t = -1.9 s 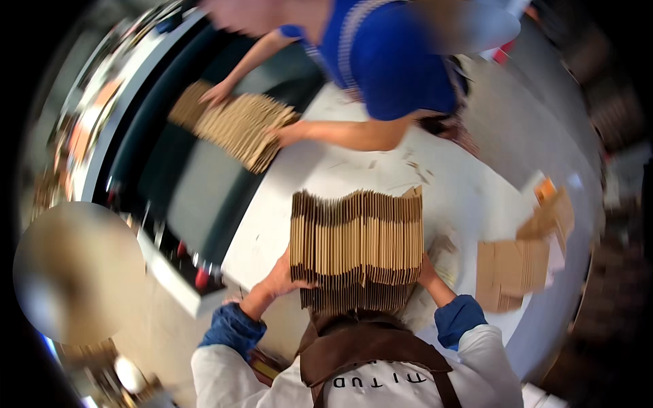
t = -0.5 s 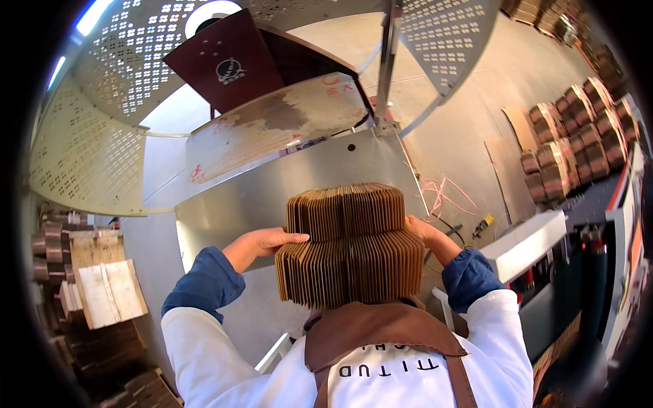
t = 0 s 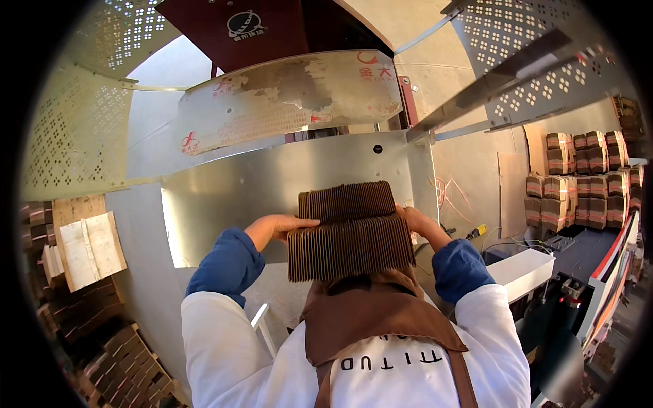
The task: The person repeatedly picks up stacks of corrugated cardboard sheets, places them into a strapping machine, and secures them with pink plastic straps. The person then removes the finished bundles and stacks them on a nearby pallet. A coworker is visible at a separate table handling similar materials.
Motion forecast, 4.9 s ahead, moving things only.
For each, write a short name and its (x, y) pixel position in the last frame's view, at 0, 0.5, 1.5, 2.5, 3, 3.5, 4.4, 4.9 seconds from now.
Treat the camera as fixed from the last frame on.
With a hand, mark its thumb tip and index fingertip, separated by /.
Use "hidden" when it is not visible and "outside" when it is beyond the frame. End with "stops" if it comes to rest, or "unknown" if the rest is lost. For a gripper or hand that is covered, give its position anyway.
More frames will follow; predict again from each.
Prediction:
stack of brown cardboard blanks: (349, 232) (349, 217) (390, 161) (377, 166) (381, 163) (387, 163) (381, 126) (389, 122)
left hand: (319, 220)/(319, 233) (320, 223)/(318, 211) (365, 199)/(336, 161) (358, 199)/(343, 183) (365, 199)/(341, 175) (367, 197)/(341, 170) (358, 155)/(333, 131) (362, 151)/(338, 126)
right hand: (394, 204)/(398, 224) (399, 192)/(398, 196) (368, 157)/(360, 120) (415, 201)/(428, 180) (414, 203)/(429, 181) (415, 200)/(427, 189) (410, 169)/(420, 154) (410, 170)/(421, 155)

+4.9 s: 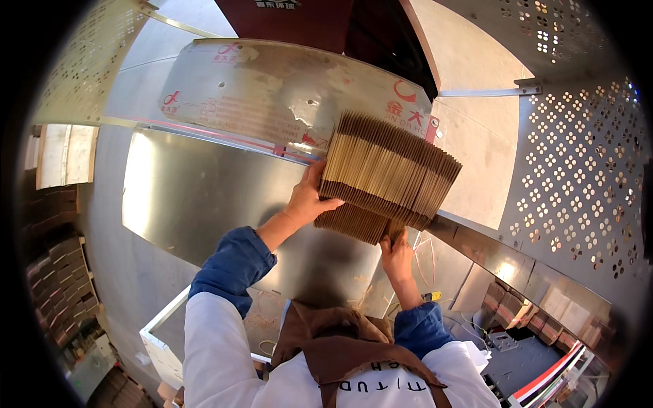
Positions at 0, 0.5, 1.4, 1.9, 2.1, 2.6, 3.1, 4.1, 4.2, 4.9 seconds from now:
stack of brown cardboard blanks: (386, 178) (389, 172) (388, 173) (384, 169) (384, 167) (337, 269) (294, 256) (174, 198) stops
left hand: (340, 201)/(326, 161) (346, 198)/(332, 159) (346, 199)/(333, 159) (344, 194)/(331, 154) (343, 192)/(330, 154) (313, 313)/(285, 260) (271, 294)/(239, 245) (334, 366)/(341, 366) (345, 368)/(352, 366) (286, 405)/(290, 403)
right hand: (383, 238)/(403, 226) (386, 234)/(405, 222) (386, 235)/(404, 222) (385, 231)/(405, 217) (385, 230)/(405, 216) (364, 317)/(400, 274) (324, 295)/(342, 234) (281, 271)/(285, 268) (277, 279)/(281, 275) (203, 378)/(202, 375)

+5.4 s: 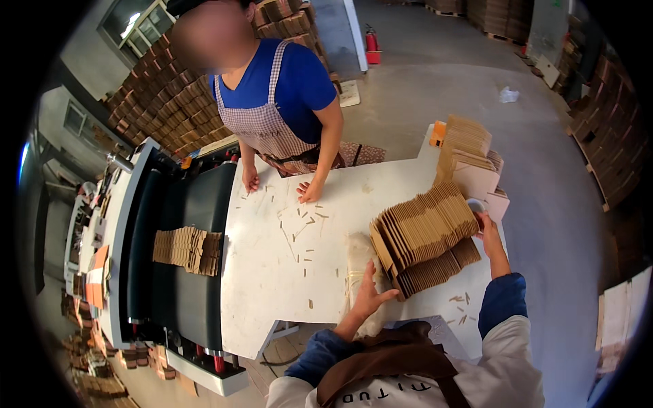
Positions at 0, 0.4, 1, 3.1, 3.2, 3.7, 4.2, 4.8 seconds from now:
stack of brown cardboard blanks: (425, 240) (416, 245) (418, 251) outside outside outside outside outside
left hand: (395, 293)/(369, 262) (401, 287)/(390, 265) (400, 293)/(391, 274) outside outside outside outside outside
right hand: (485, 213)/(475, 214) (454, 229)/(451, 224) (459, 235)/(450, 232) outside outside outside outside outside

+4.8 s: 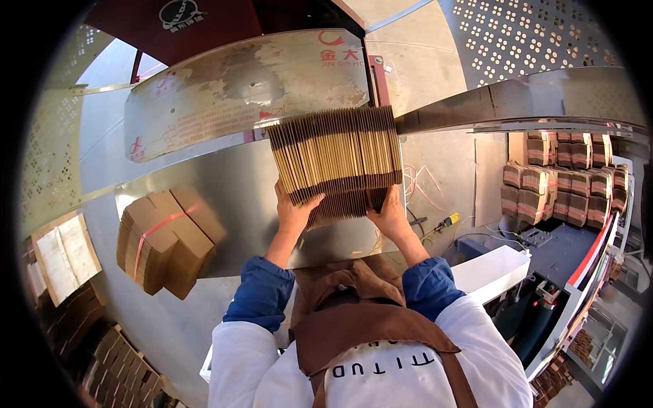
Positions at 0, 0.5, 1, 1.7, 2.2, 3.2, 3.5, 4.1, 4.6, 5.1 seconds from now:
stack of brown cardboard blanks: (337, 164) (338, 162) (335, 122) (343, 116) (347, 113) (344, 113) (344, 111) (343, 111) (327, 208) (334, 209)
left hand: (319, 200)/(298, 178) (319, 199)/(297, 176) (308, 160)/(287, 134) (314, 160)/(286, 132) (316, 158)/(286, 128) (318, 151)/(286, 120) (319, 150)/(288, 120) (322, 148)/(291, 119) (306, 243)/(270, 218) (290, 208)/(283, 194)
right hand: (372, 207)/(389, 182) (372, 202)/(387, 189) (368, 166)/(382, 147) (372, 169)/(384, 148) (373, 165)/(386, 153) (372, 165)/(387, 144) (372, 164)/(386, 143) (371, 162)/(388, 141) (374, 235)/(379, 202) (389, 205)/(402, 174)

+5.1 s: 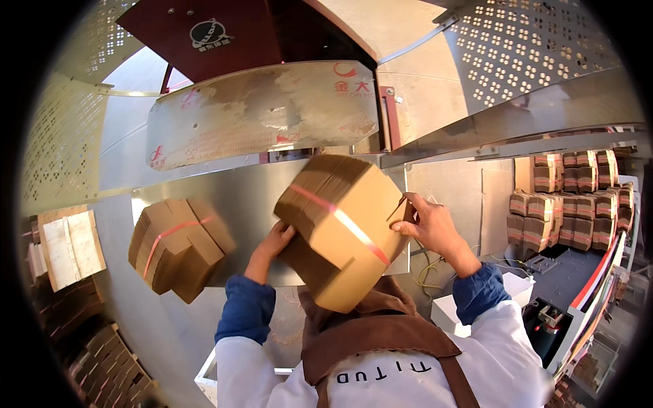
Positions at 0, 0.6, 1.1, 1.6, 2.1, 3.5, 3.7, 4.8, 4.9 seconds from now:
stack of brown cardboard blanks: (177, 248) (177, 248) (177, 248) (189, 232) (223, 233) (264, 199) (258, 202) (266, 141) (266, 139)
stack of brown cardboard blanks: (342, 231) (357, 210) (346, 213) (346, 213) (346, 213) (361, 200) (352, 202) (350, 143) (349, 143)
left hand: (301, 227)/(295, 215) (314, 185)/(325, 189) (176, 252)/(160, 242) (158, 251)/(178, 232) (189, 250)/(191, 236) (222, 194)/(223, 184) (221, 213)/(227, 207) (229, 141)/(233, 143) (230, 142)/(235, 144)
right hand: (392, 228)/(406, 201) (399, 217)/(411, 204) (314, 208)/(322, 185) (176, 194)/(188, 177) (225, 272)/(206, 230) (403, 221)/(410, 211) (398, 225)/(400, 223) (393, 179)/(404, 165) (357, 154)/(359, 132)

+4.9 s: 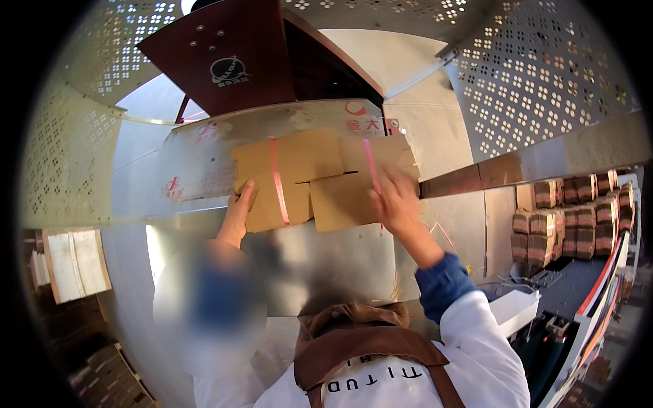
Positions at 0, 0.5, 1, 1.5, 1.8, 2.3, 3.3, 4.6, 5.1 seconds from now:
stack of brown cardboard blanks: (284, 178) (292, 180) (288, 184) (292, 180) (290, 180) (295, 174) (279, 200) (251, 299) (164, 309)
stack of brown cardboard blanks: (365, 184) (375, 185) (371, 185) (375, 185) (370, 183) (374, 182) (362, 192) (294, 221) (154, 247)
left hand: (251, 181)/(253, 183) (239, 183)/(256, 185) (241, 189)/(252, 187) (247, 185)/(257, 184) (247, 187)/(255, 187) (255, 178)/(263, 183) (245, 210)/(261, 207) (234, 284)/(229, 269) (145, 303)/(146, 299)
right hand: (374, 194)/(376, 175) (339, 198)/(335, 177) (333, 203)/(329, 183) (335, 201)/(332, 181) (332, 201)/(329, 180) (341, 196)/(336, 175) (384, 160)/(393, 144) (317, 236)/(321, 223) (157, 248)/(173, 226)

